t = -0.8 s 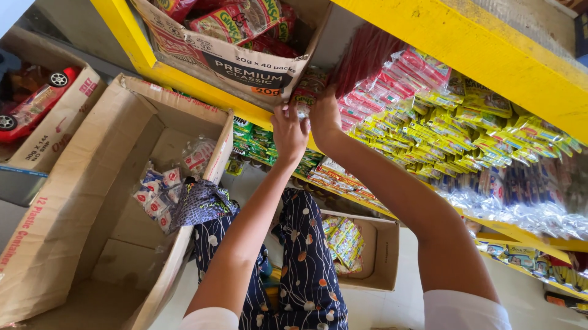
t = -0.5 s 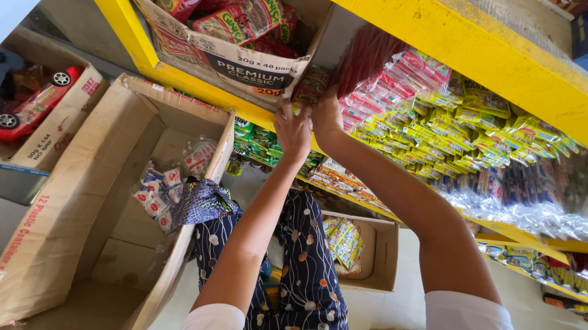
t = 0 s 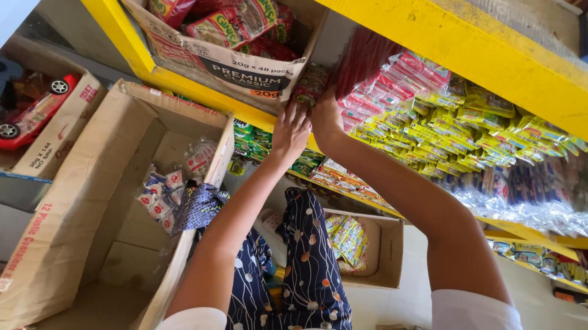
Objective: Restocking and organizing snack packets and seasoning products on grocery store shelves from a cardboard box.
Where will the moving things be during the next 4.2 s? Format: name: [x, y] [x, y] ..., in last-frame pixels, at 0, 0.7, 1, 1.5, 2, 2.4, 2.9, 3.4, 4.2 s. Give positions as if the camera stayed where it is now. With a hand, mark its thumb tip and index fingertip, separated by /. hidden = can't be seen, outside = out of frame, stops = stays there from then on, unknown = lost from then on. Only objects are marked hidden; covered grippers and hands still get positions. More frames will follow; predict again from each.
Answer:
bunch of red and green seasoning packets: [308, 89] [307, 91] [303, 95] [298, 94] [300, 106] [301, 105] [303, 102] [306, 98] [314, 89]
left hand: [307, 128]/[307, 114] [307, 137]/[309, 111] [318, 138]/[314, 108] [310, 122]/[315, 101] [245, 89]/[227, 61] [235, 66]/[217, 38] [231, 61]/[216, 37] [230, 62]/[213, 37] [259, 66]/[250, 45]
right hand: [323, 121]/[321, 106] [324, 115]/[321, 95] [319, 121]/[312, 97] [319, 110]/[314, 81] [309, 88]/[313, 73] [298, 94]/[299, 73] [289, 111]/[298, 77] [290, 107]/[298, 80] [288, 95]/[295, 74]

